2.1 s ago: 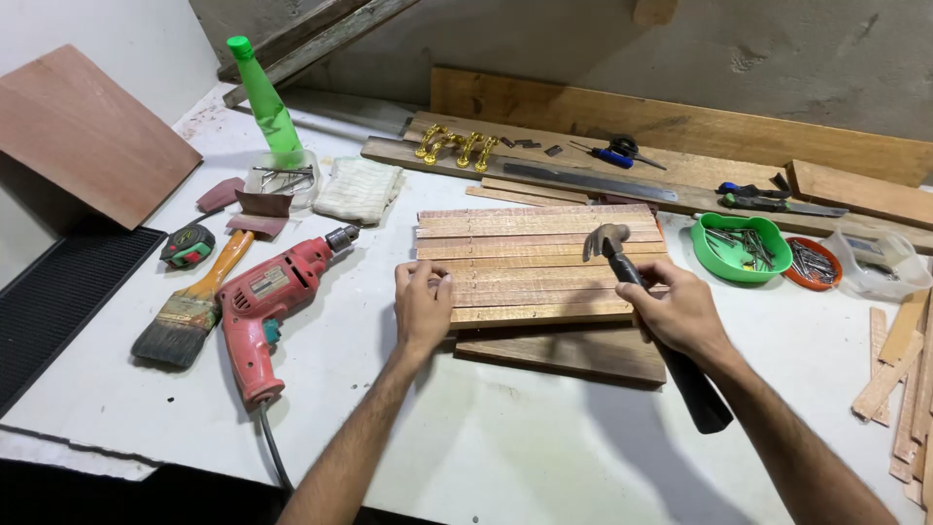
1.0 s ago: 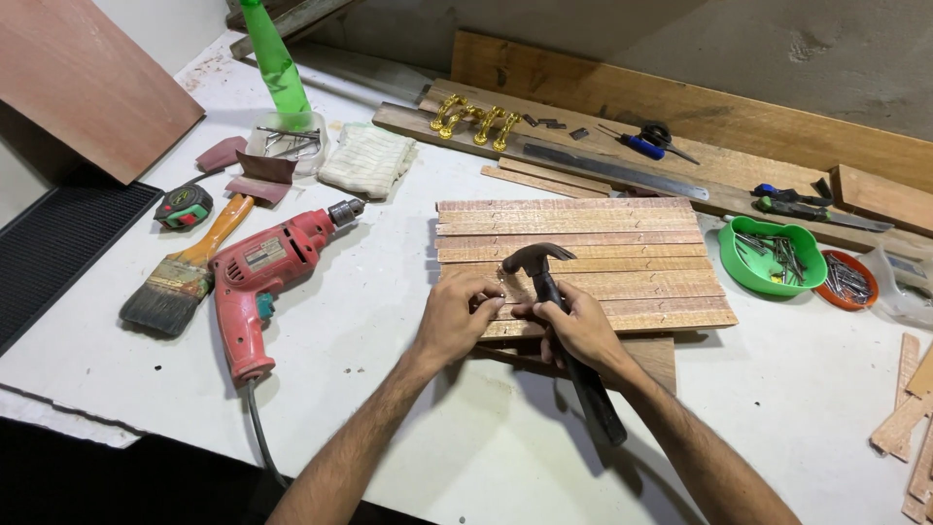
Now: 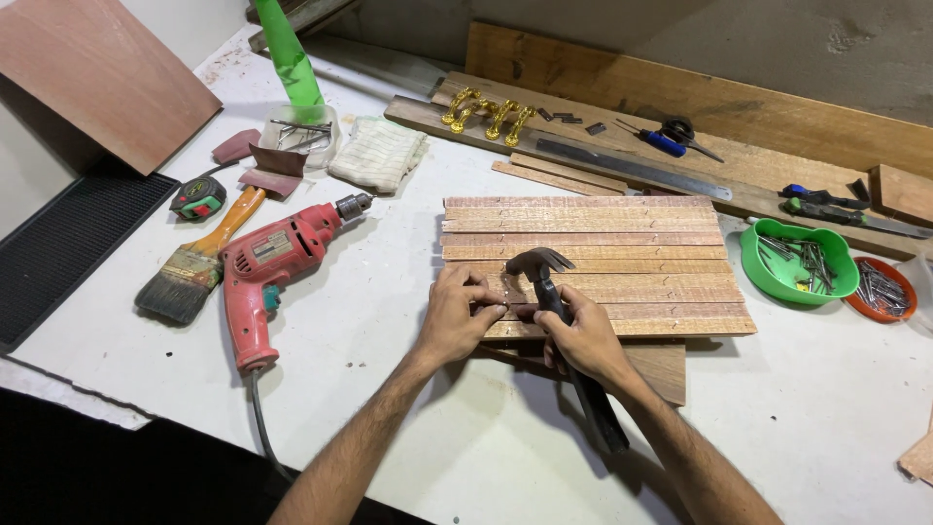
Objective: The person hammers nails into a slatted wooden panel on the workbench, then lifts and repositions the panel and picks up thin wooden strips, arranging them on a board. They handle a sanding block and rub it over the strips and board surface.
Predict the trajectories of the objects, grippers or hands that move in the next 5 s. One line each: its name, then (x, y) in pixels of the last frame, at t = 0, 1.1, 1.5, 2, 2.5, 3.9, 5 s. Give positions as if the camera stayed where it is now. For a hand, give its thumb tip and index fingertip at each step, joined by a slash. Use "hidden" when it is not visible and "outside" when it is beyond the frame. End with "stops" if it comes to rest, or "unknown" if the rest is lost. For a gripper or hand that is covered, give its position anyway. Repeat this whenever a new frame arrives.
claw hammer with black handle: (570, 340) (596, 368) (595, 381) (596, 384) (592, 384) (587, 390) (635, 386)
slatted wooden panel: (590, 267) (590, 267) (590, 267) (590, 267) (590, 267) (590, 267) (576, 279)
right hand: (540, 315)/(536, 311) (546, 330)/(550, 319) (543, 338)/(549, 341) (545, 342)/(548, 333) (545, 339)/(548, 335) (536, 352)/(545, 351) (585, 339)/(598, 320)

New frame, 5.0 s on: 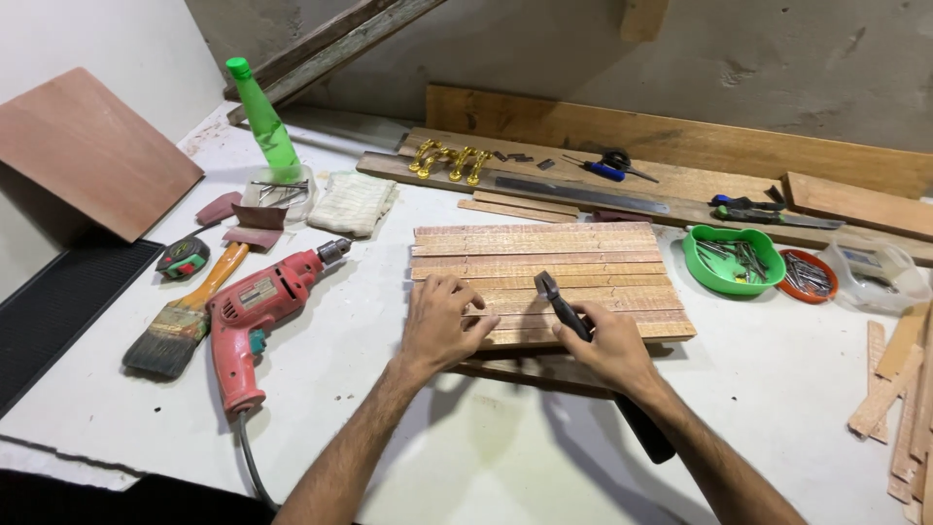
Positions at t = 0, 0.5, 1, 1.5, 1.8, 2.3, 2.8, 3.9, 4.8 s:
claw hammer with black handle: (604, 365) (728, 363) (733, 376) (718, 347) stops
slatted wooden panel: (544, 283) (542, 282) (539, 280) (538, 280) (529, 275) (519, 223) (535, 135) (500, 312) (503, 330)
left hand: (491, 321)/(478, 315) (590, 354)/(595, 306) (584, 343)/(580, 299) (583, 340)/(582, 297) (567, 327)/(559, 301) (527, 226)/(525, 216) (551, 103)/(562, 90) (495, 255)/(492, 251) (490, 261)/(490, 257)
right hand: (556, 330)/(566, 314) (694, 330)/(712, 317) (701, 343)/(725, 335) (649, 341)/(656, 294) (622, 335)/(616, 298) (619, 257)/(630, 222) (674, 143)/(681, 123) (578, 258)/(579, 249) (633, 313)/(642, 295)

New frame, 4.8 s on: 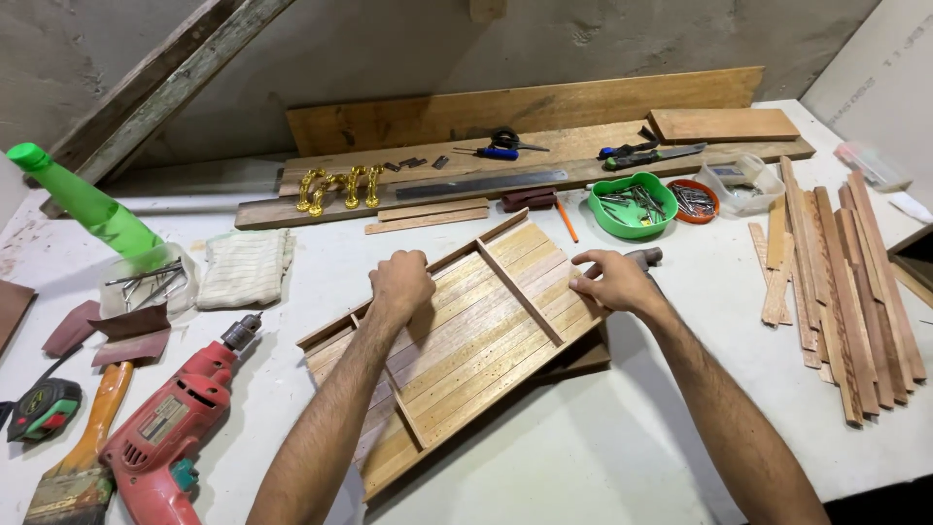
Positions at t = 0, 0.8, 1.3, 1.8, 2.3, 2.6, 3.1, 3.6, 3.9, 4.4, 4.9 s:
slatted wooden panel: (459, 346) (462, 335) (470, 330) (471, 328) (471, 325) (467, 322) (468, 323) (471, 318) (471, 315) (465, 319) (467, 283)
left hand: (422, 278)/(420, 274) (390, 330)/(377, 324) (395, 331)/(379, 326) (397, 327)/(387, 325) (396, 321)/(385, 322) (397, 316)/(385, 325) (399, 316)/(384, 322) (472, 310)/(466, 282) (482, 308)/(478, 280) (491, 308)/(483, 285) (653, 294)/(650, 280)
right hand: (574, 284)/(576, 262) (473, 218)/(471, 206) (499, 261)/(504, 226) (511, 260)/(511, 233) (511, 252)/(514, 246) (509, 257)/(512, 236) (509, 257)/(518, 261) (512, 262)/(518, 251) (514, 272)/(519, 263) (520, 295)/(523, 281) (676, 277)/(681, 262)

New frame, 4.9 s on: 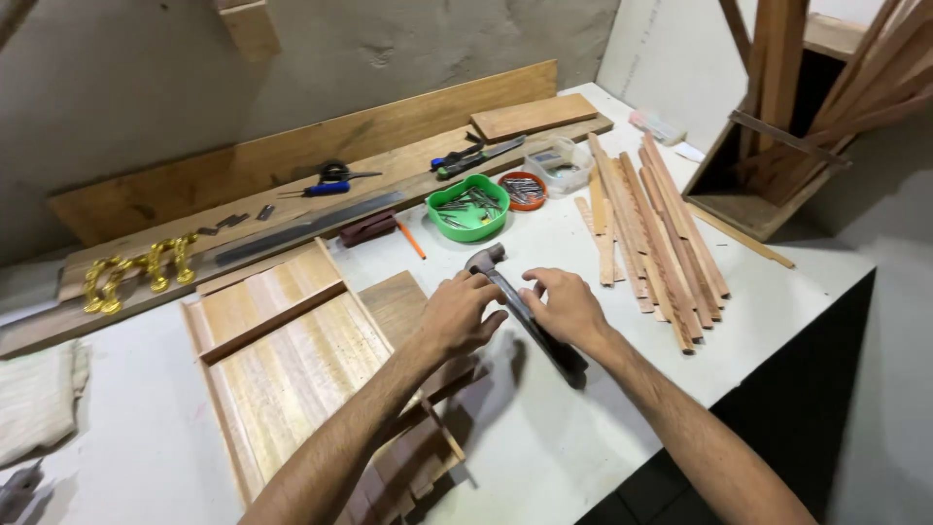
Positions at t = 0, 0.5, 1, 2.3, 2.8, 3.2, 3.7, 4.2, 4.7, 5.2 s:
thin wooden strip: (196, 322) (196, 322) (196, 322) (196, 322) (284, 252) (317, 245) (329, 277) (355, 261) (360, 251) (363, 239)
left hand: (502, 317)/(498, 303) (568, 308)/(564, 294) (456, 301)/(450, 286) (310, 256)/(307, 255) (312, 239)/(308, 231) (310, 245)/(310, 237) (336, 283)/(330, 271) (347, 283)/(344, 263) (356, 287)/(349, 265) (364, 284)/(356, 266)
right hand: (521, 293)/(523, 276) (592, 278)/(618, 257) (475, 297)/(480, 276) (350, 235)/(333, 234) (336, 223)/(337, 219) (339, 217)/(336, 223) (358, 237)/(355, 238) (381, 212)/(380, 213) (371, 244)/(373, 256) (366, 249)/(369, 249)

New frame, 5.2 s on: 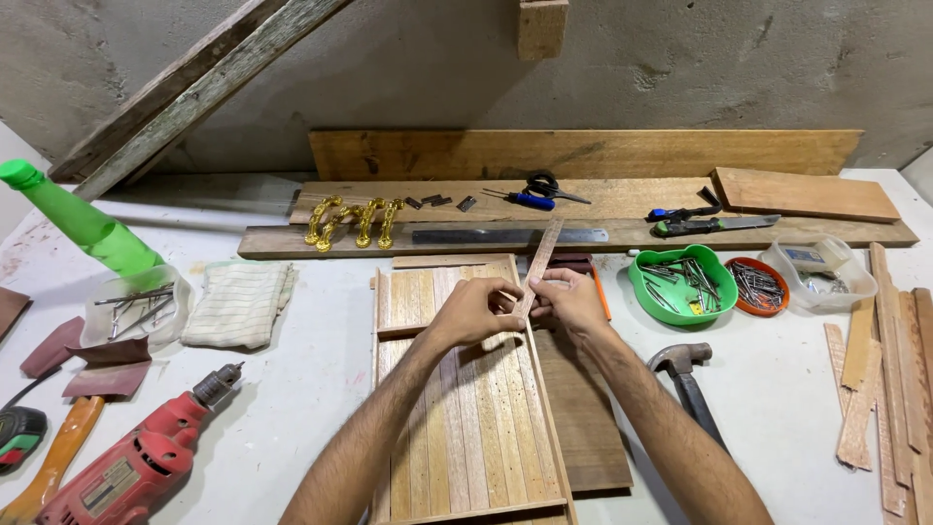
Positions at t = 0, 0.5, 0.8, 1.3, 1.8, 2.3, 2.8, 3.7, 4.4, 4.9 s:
slatted wooden panel: (464, 411) (464, 411) (464, 411) (464, 411) (472, 402) (476, 397) (476, 392) (490, 372) (478, 381) (484, 386)
thin wooden strip: (536, 273) (535, 272) (534, 269) (530, 263) (444, 303) (426, 317) (453, 325) (455, 298) (434, 307) (423, 309)
left hand: (521, 325)/(518, 299) (521, 315)/(517, 297) (520, 314)/(518, 297) (510, 312)/(507, 292) (369, 293)/(369, 292) (369, 305)/(376, 299) (377, 304)/(374, 277) (384, 270)/(394, 260) (371, 297)/(381, 292) (377, 321)/(379, 306)
right hand: (532, 280)/(533, 279) (528, 289)/(526, 292) (528, 290)/(525, 292) (537, 282)/(530, 281) (483, 318)/(476, 316) (470, 339)/(463, 332) (493, 346)/(484, 334) (486, 323)/(483, 291) (465, 319)/(454, 301) (452, 312)/(445, 299)

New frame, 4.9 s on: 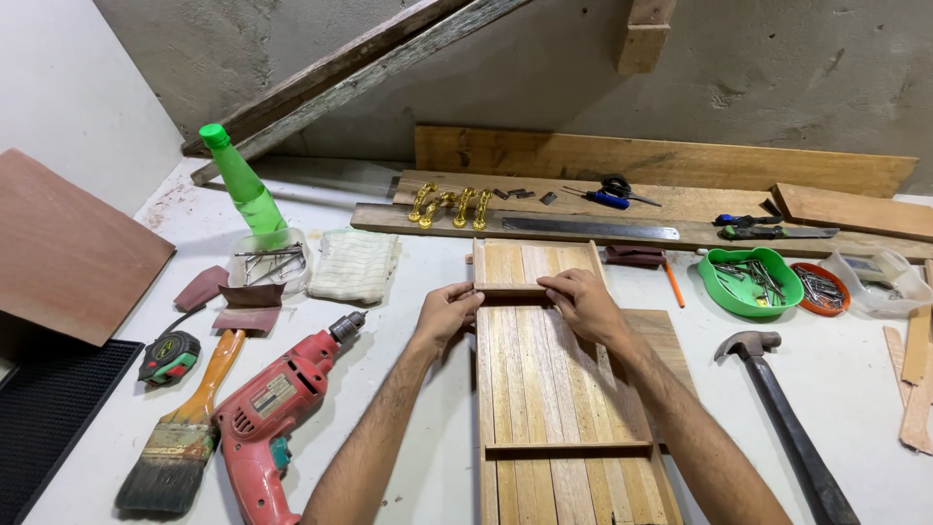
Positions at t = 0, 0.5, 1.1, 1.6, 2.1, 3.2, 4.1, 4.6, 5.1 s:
slatted wooden panel: (555, 373) (545, 351) (538, 368) (538, 371) (541, 372) (536, 372) (528, 362) (481, 343) (481, 350)
thin wooden strip: (525, 289) (534, 259) (512, 301) (510, 343) (484, 302) (475, 292) (522, 279) (527, 260) (496, 341)
left hand: (479, 297)/(477, 286) (488, 255)/(479, 238) (471, 278)/(466, 264) (469, 294)/(464, 277) (469, 293)/(465, 282) (469, 295)/(466, 285) (469, 295)/(463, 279) (473, 252)/(466, 220) (435, 270)/(432, 266)
right hand: (548, 295)/(540, 284) (567, 277)/(557, 261) (537, 319)/(529, 307) (518, 349)/(517, 336) (490, 305)/(490, 297) (481, 301)/(482, 282) (530, 292)/(524, 275) (544, 287)/(537, 275) (512, 354)/(503, 343)

